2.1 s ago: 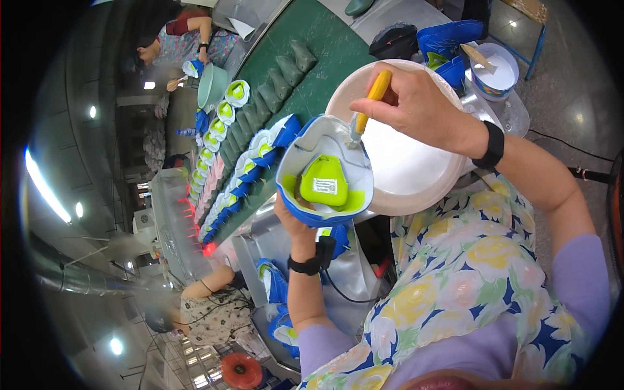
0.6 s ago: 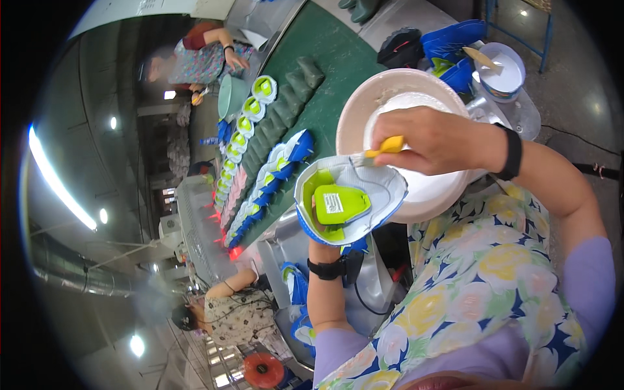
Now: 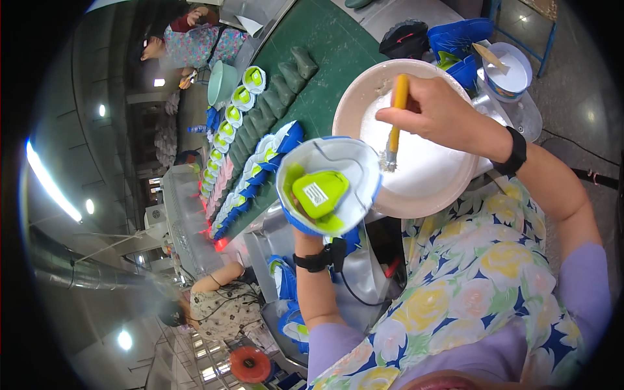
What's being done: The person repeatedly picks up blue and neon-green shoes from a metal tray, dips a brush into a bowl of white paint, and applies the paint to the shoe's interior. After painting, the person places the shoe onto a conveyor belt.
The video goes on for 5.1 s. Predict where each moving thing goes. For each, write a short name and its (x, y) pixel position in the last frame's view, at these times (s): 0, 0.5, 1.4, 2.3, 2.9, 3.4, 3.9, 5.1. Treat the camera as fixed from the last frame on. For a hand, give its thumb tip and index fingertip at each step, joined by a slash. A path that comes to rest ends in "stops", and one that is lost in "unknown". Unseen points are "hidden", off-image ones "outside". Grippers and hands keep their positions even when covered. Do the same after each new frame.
yellow-handled paintbrush: (396, 122) (435, 154) (440, 153) (447, 159) (422, 146) (385, 174) (385, 126) (367, 140)
blue and neon-green shoe upper: (328, 187) (296, 117) (288, 128) stops
blue and neon-green shoe upper: (345, 240) (345, 240) (345, 240) (345, 240) (328, 243) (334, 236) (308, 224) (328, 188)
left hand: (302, 182)/(303, 169) (301, 133)/(292, 124) (290, 217)/(289, 213) (261, 191)/(255, 190) (316, 256)/(307, 249) (313, 252)/(316, 234) (275, 225)/(282, 208) (301, 191)/(319, 177)
right hand: (385, 117)/(402, 111) (436, 157)/(443, 144) (445, 146)/(448, 141) (458, 155)/(458, 143) (426, 141)/(426, 133) (387, 183)/(387, 168) (387, 134)/(384, 116) (366, 152)/(368, 134)

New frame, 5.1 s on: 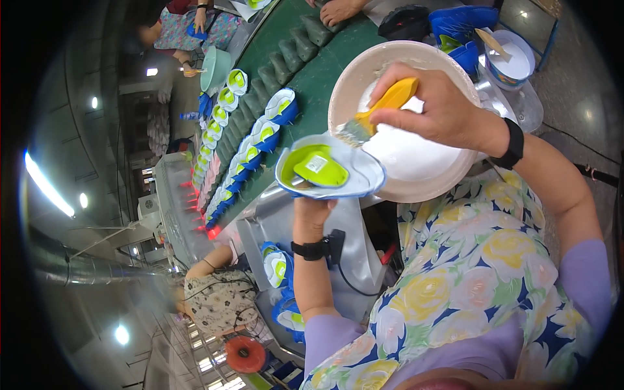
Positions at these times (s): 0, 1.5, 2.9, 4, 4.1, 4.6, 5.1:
yellow-handled paintbrush: (377, 112) (396, 81) (431, 111) (366, 107) (355, 103) (381, 111) (377, 125)
blue and neon-green shoe upper: (329, 169) (294, 132) (280, 111) stops
blue and neon-green shoe upper: hidden hidden (315, 215) (316, 198) (321, 184) (318, 145) (351, 188)
left hand: (300, 171)/(319, 157) (292, 150)/(289, 142) (311, 229)/(316, 220) (295, 200)/(296, 185) (297, 187)/(296, 167) (308, 169)/(281, 157) (329, 176)/(337, 158)
right hand: (376, 125)/(378, 107) (396, 74)/(404, 65) (436, 103)/(433, 95) (367, 116)/(366, 97) (355, 113)/(357, 96) (370, 110)/(383, 105) (377, 145)/(373, 123)

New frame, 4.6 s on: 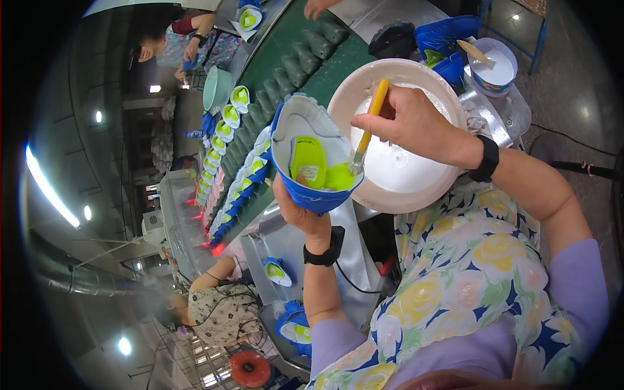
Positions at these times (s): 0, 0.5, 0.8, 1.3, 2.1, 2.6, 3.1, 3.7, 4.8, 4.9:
yellow-handled paintbrush: (370, 125) (364, 136) (363, 138) (371, 146) (410, 136) (424, 142) (424, 141) (411, 137) (358, 107) (365, 110)
blue and neon-green shoe upper: (314, 156) (346, 193) (362, 190) (340, 192) (280, 124) (291, 123) stops
blue and neon-green shoe upper: (301, 156) (301, 156) (301, 156) (301, 156) (301, 156) (301, 156) (290, 166) (327, 230) (324, 185) (322, 177)
left hand: (307, 180)/(282, 169) (327, 187)/(334, 171) (345, 187)/(350, 168) (328, 183)/(329, 167) (287, 140)/(273, 134) (295, 145)/(288, 143) (312, 156)/(301, 149) (327, 247)/(307, 249) (304, 179)/(303, 160) (305, 179)/(298, 163)
right hand: (359, 124)/(372, 119) (364, 154)/(360, 135) (362, 151)/(365, 138) (378, 162)/(376, 146) (410, 139)/(418, 129) (427, 149)/(427, 133) (427, 144)/(429, 132) (410, 132)/(413, 125) (352, 122)/(354, 101) (353, 121)/(369, 101)

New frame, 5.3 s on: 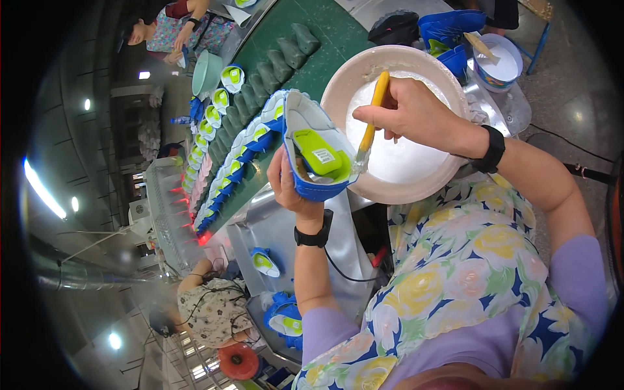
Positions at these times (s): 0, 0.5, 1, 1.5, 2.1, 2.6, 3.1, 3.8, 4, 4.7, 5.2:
yellow-handled paintbrush: (371, 122) (349, 138) (368, 110) (345, 110) (419, 126) (433, 127) (430, 116) (386, 168) (387, 148) (351, 101) (348, 97)
blue and neon-green shoe upper: (317, 146) (348, 189) (346, 179) (349, 172) (292, 106) (275, 108) stops
blue and neon-green shoe upper: (264, 262) (264, 262) (264, 262) (264, 262) (264, 262) (264, 262) (263, 257) (325, 218) (324, 222) (320, 168) (323, 159)
left hand: (301, 160)/(285, 150) (315, 167)/(332, 153) (315, 162)/(321, 150) (313, 150)/(321, 140) (289, 116)/(290, 111) (256, 167)/(238, 164) (264, 261)/(260, 258) (328, 216)/(323, 200) (317, 217)/(309, 203) (288, 161)/(293, 143) (286, 166)/(290, 147)
right hand: (361, 115)/(375, 117) (353, 155)/(344, 139) (368, 127)/(369, 110) (350, 128)/(351, 105) (422, 129)/(429, 119) (441, 121)/(441, 116) (436, 109)/(436, 106) (393, 176)/(389, 167) (396, 155)/(391, 142) (345, 115)/(356, 94) (346, 113)/(345, 93)

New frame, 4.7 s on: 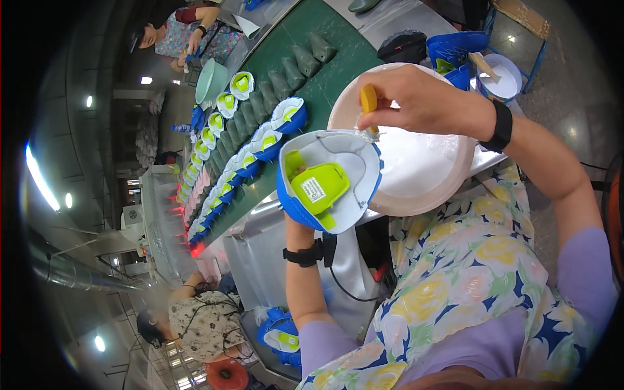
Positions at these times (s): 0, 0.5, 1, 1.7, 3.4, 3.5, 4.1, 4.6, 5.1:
yellow-handled paintbrush: (370, 112) (366, 108) (377, 137) (357, 153) (444, 131) (444, 128) (433, 128) (438, 118) (435, 117)
blue and neon-green shoe upper: (329, 180) (332, 171) (313, 161) (354, 196) (284, 116) stops
nested bunch of blue shoe uppers: (280, 335) (280, 335) (280, 335) (280, 335) (280, 335) (280, 335) (271, 324) (278, 247) (278, 247)
nested bunch of blue shoe uppers: (299, 355) (299, 355) (299, 355) (299, 355) (299, 355) (299, 355) (299, 355) (271, 333) (294, 323)
left hand: (297, 172)/(303, 154) (295, 176)/(299, 158) (296, 180)/(282, 165) (331, 181)/(358, 173) (291, 162)/(282, 155) (282, 175)/(271, 168) (283, 323)/(288, 330) (267, 336)/(264, 344) (302, 323)/(303, 324)
right hand: (363, 125)/(374, 106) (363, 123)/(363, 104) (368, 133)/(384, 130) (358, 172)/(360, 154) (450, 133)/(447, 122) (453, 127)/(450, 117) (441, 117)/(437, 111) (442, 109)/(438, 105) (439, 107)/(436, 102)

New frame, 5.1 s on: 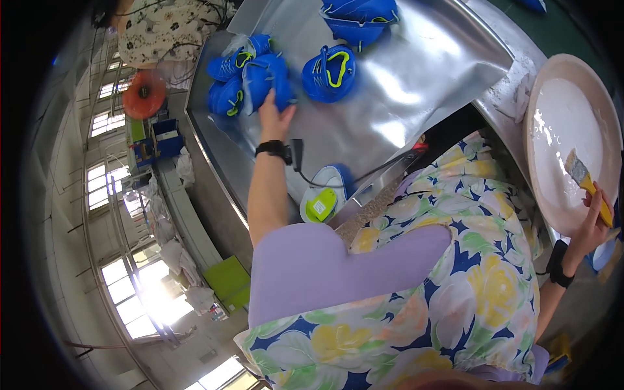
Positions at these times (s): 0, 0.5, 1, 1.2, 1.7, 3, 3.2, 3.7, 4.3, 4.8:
yellow-handled paintbrush: (588, 185) (581, 186) (584, 187) (584, 188) (569, 142) (617, 183) hidden (623, 174) (616, 189) (585, 195)
blue and neon-green shoe upper: (325, 194) (316, 183) (396, 76) (404, 72) outside (610, 109) (581, 78) (552, 108) (570, 85) outside
nested bunch of blue shoe uppers: (267, 83) (299, 67) stops
left hand: (276, 89)/(272, 91) (314, 187)/(303, 171) (414, 38)/(415, 22) (392, 45)/(422, 38) outside unknown
right hand: (598, 196)/(598, 189) (589, 197)/(591, 188) (587, 192)/(590, 186) (588, 191)/(591, 186) (566, 144)/(571, 141) unknown

